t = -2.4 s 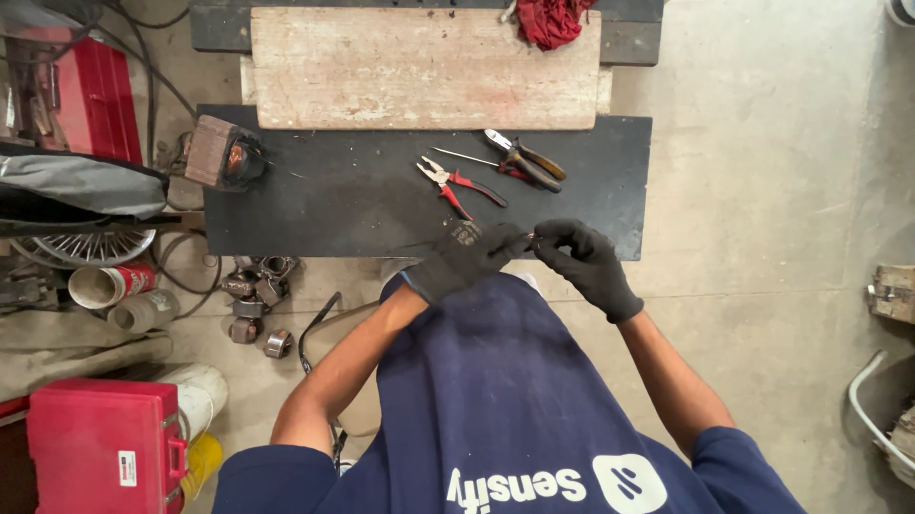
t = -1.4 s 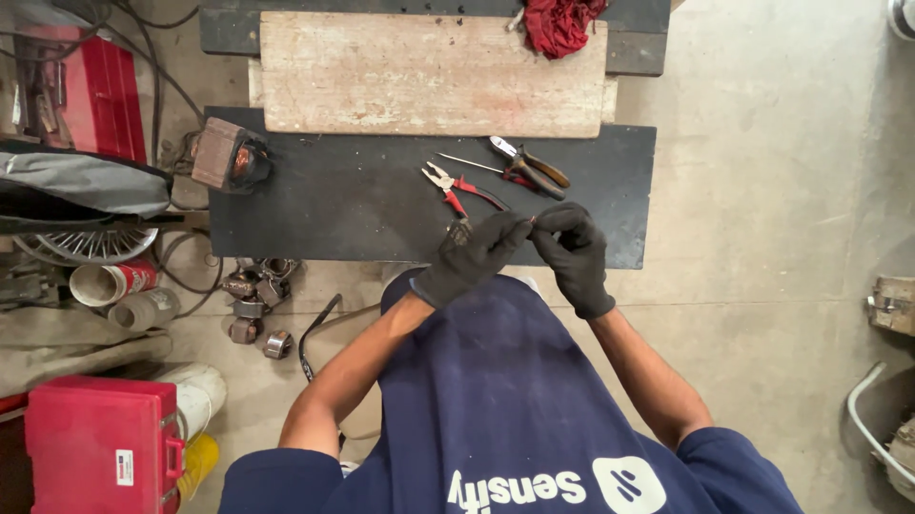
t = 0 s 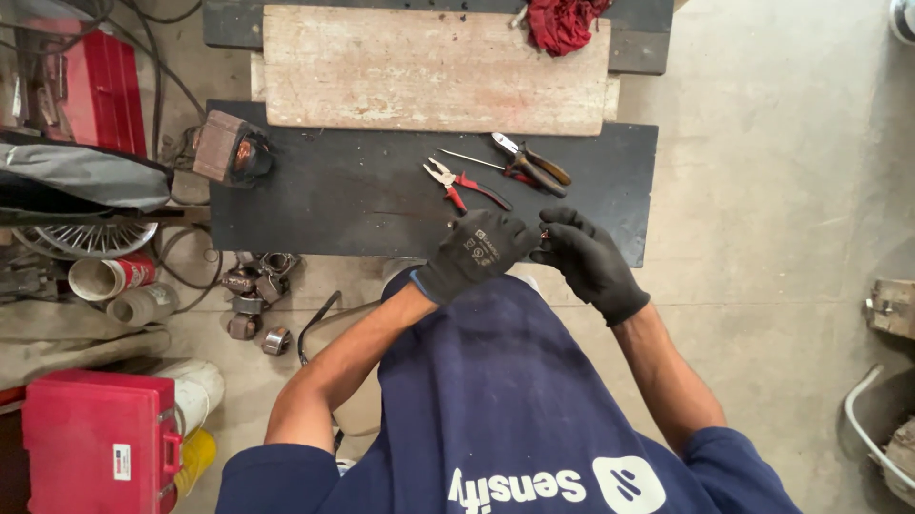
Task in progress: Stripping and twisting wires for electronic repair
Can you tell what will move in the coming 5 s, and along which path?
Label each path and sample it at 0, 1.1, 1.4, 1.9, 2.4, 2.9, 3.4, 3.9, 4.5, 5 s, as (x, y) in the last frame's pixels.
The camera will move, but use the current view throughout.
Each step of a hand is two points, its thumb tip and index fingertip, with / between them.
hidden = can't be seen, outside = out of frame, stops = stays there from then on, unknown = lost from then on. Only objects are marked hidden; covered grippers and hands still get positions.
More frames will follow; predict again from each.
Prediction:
thin copper wire: (542, 236) (497, 244) (497, 244) (497, 243) (475, 229) (467, 229) (501, 211) (418, 207) (313, 182) (397, 87)
left hand: (539, 240)/(525, 236) (526, 239)/(511, 237) (523, 244)/(508, 241) (523, 244)/(507, 243) (522, 229)/(529, 249) (424, 193)/(422, 197) (415, 176)/(431, 179) (407, 165)/(423, 174) (342, 180)/(359, 185) (280, 158)/(284, 154)
right hand: (548, 227)/(546, 217) (544, 243)/(542, 262) (542, 243)/(540, 265) (542, 245)/(547, 264) (535, 260)/(538, 265) (535, 275)/(548, 278) (557, 248)/(542, 255) (414, 176)/(409, 176) (344, 159)/(344, 154) (339, 140)/(338, 117)

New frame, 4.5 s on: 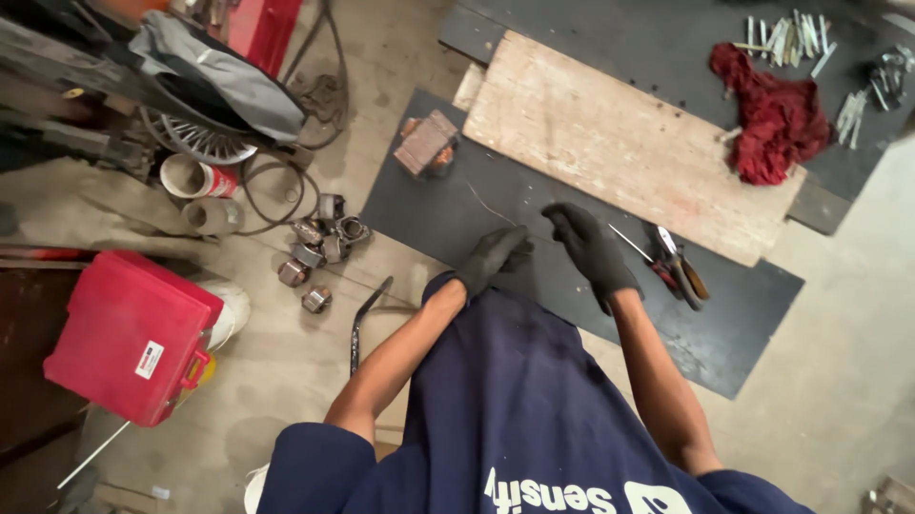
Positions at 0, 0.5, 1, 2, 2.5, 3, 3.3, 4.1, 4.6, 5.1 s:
thin copper wire: (500, 216) (640, 178) (611, 165) (666, 239) (618, 292) (691, 321) (745, 330) (745, 332) (764, 361) (754, 368)
left hand: (526, 224)/(527, 229) (477, 181)/(472, 174) (392, 148)/(395, 156) (479, 213)/(465, 198) (491, 202)/(492, 205) (612, 272)/(617, 275) (713, 305)/(689, 305) (737, 309)/(736, 317) (767, 323)/(756, 328) (777, 329)/(760, 345)
right hand: (554, 216)/(550, 209) (551, 195)/(564, 176) (465, 162)/(464, 164) (551, 277)/(552, 267) (679, 281)/(706, 282) (758, 307)/(743, 304) (788, 314)/(772, 313) (792, 370)/(797, 340) (772, 387)/(766, 379) (767, 394)/(755, 385)

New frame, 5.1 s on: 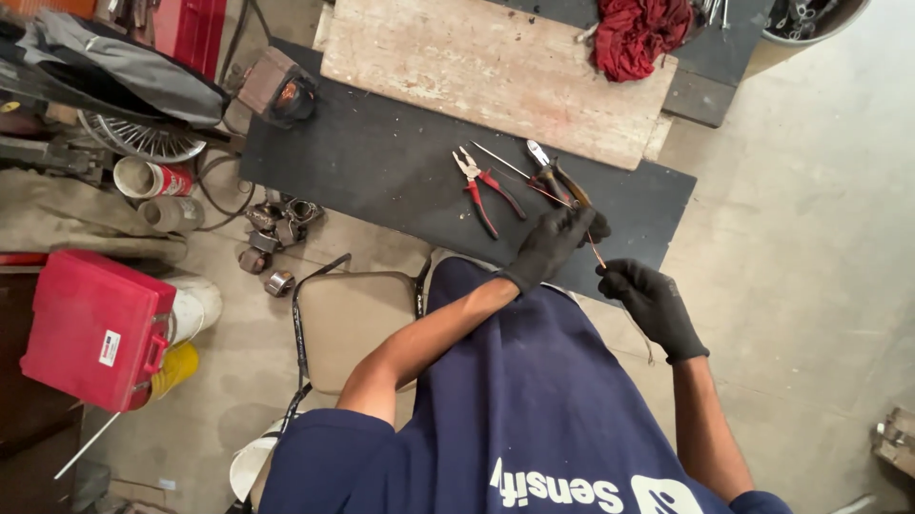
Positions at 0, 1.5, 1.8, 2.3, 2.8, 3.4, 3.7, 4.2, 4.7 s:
thin copper wire: (595, 251) (521, 101) (459, 65) (460, 70) (410, 60) (438, 140) (465, 186) (467, 206) (459, 210)
left hand: (606, 205)/(604, 228) (534, 64)/(539, 59) (521, 25)/(531, 25) (506, 2)/(519, 6) (463, 123)/(443, 91) (400, 98)/(423, 104) (395, 94)/(420, 122) (400, 136)/(416, 151) (376, 139)/(391, 157)
right hand: (608, 275)/(600, 269) (498, 137)/(499, 136) (484, 130)/(491, 121) (486, 82)/(484, 67) (496, 51)/(485, 56) (458, 161)/(463, 149) (536, 177)/(521, 163) (511, 235)/(500, 233) (507, 262)/(505, 240)

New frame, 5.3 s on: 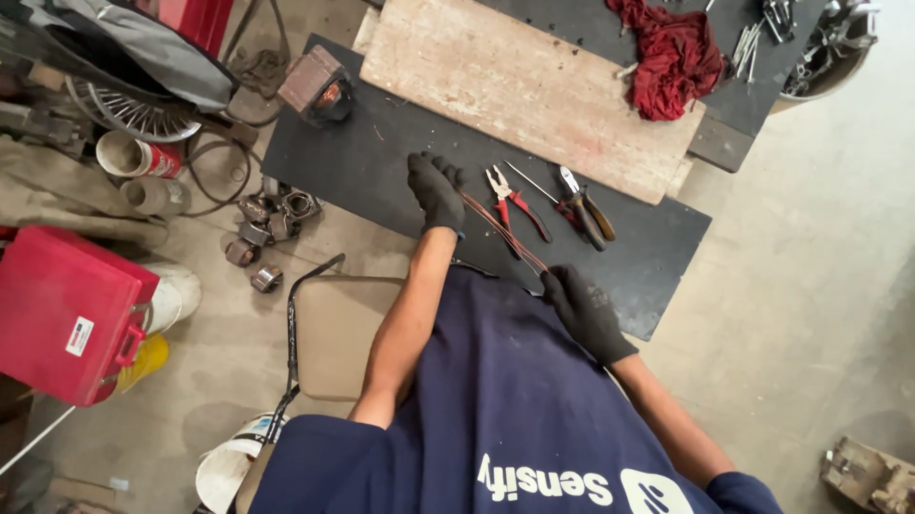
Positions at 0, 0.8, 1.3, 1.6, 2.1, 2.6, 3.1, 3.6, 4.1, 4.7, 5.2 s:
thin copper wire: (503, 231) (520, 227) (533, 246) (547, 246) (515, 203) (484, 222) (486, 241) (475, 245) (477, 251) (490, 243) (519, 256)
left hand: (419, 157)/(426, 170) (430, 164)/(431, 174) (487, 174)/(495, 194) (511, 176)/(519, 201) (527, 202)/(535, 229) (547, 279)/(535, 287) (537, 293)/(531, 292) (532, 285)/(522, 296) (530, 289)/(523, 290) (521, 274)/(520, 280) (509, 233)/(509, 239)
right hand: (543, 282)/(540, 276) (576, 261)/(568, 234) (554, 284)/(560, 253) (585, 286)/(575, 263) (556, 281)/(547, 281) (537, 294)/(537, 295) (530, 296)/(531, 299) (523, 297)/(528, 301) (537, 295)/(544, 303) (535, 298)/(535, 301) (549, 287)/(545, 293)

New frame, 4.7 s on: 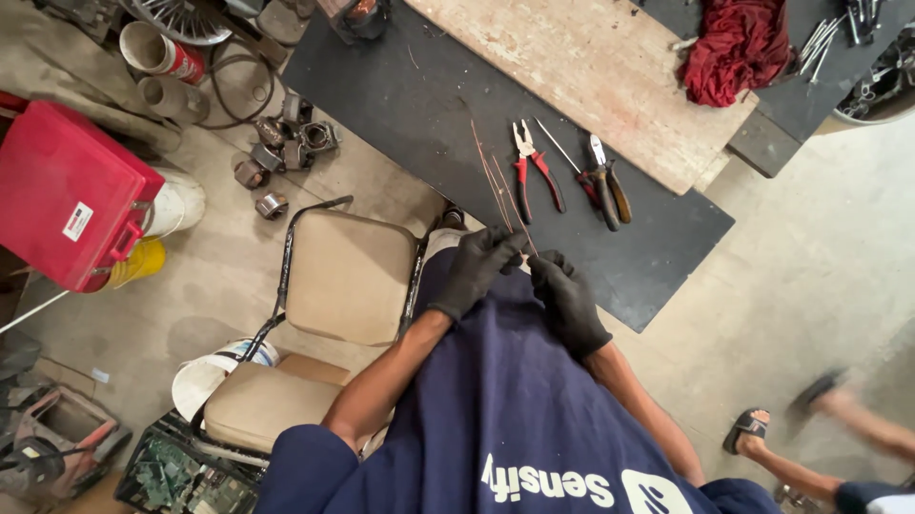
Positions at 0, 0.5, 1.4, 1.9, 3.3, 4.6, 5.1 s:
thin copper wire: (500, 197) (528, 217) (518, 188) (515, 196) (522, 201) (543, 195) (540, 195)
left hand: (525, 235)/(523, 242) (523, 191)/(521, 198) (470, 118)/(485, 109) (461, 94)/(483, 104) (462, 100)/(487, 99) stops
right hand: (534, 262)/(533, 266) (550, 255)/(545, 260) (570, 243)/(567, 256) (556, 247)/(553, 258) (551, 261)/(560, 231) (571, 238)/(572, 238) (572, 245)/(588, 222)

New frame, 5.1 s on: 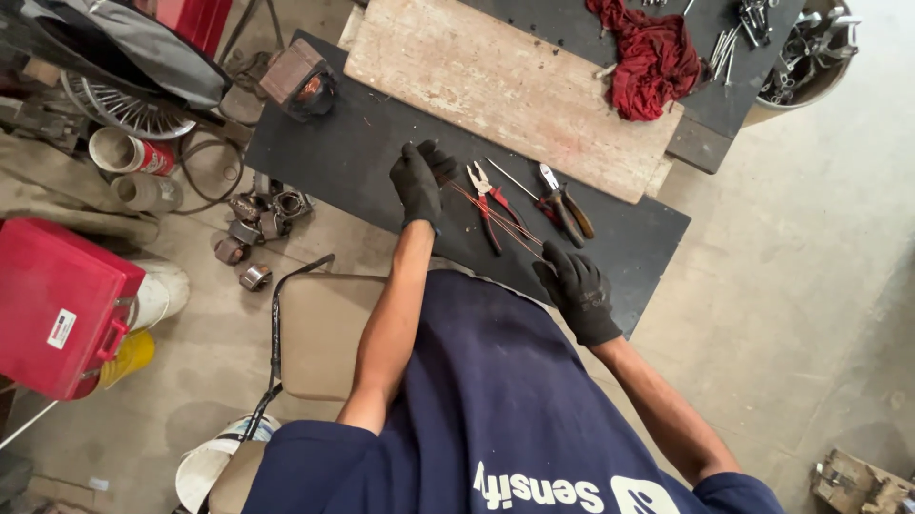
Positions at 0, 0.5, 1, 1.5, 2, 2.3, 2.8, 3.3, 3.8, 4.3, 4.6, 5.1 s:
thin copper wire: (500, 223) (505, 222) (506, 216) (503, 221) (503, 221) (499, 220) (503, 219) (505, 215) (500, 219) (510, 218) (517, 211) (518, 212)
right hand: (540, 265)/(548, 241) (541, 268)/(553, 241) (550, 260)/(551, 241) (547, 255)/(545, 258) (549, 256)/(562, 235) (541, 268)/(541, 248) (549, 260)/(553, 250) (561, 246)/(561, 248) (553, 268)/(547, 253) (549, 261)/(548, 254) (566, 229)/(559, 228) (566, 242)/(566, 249)

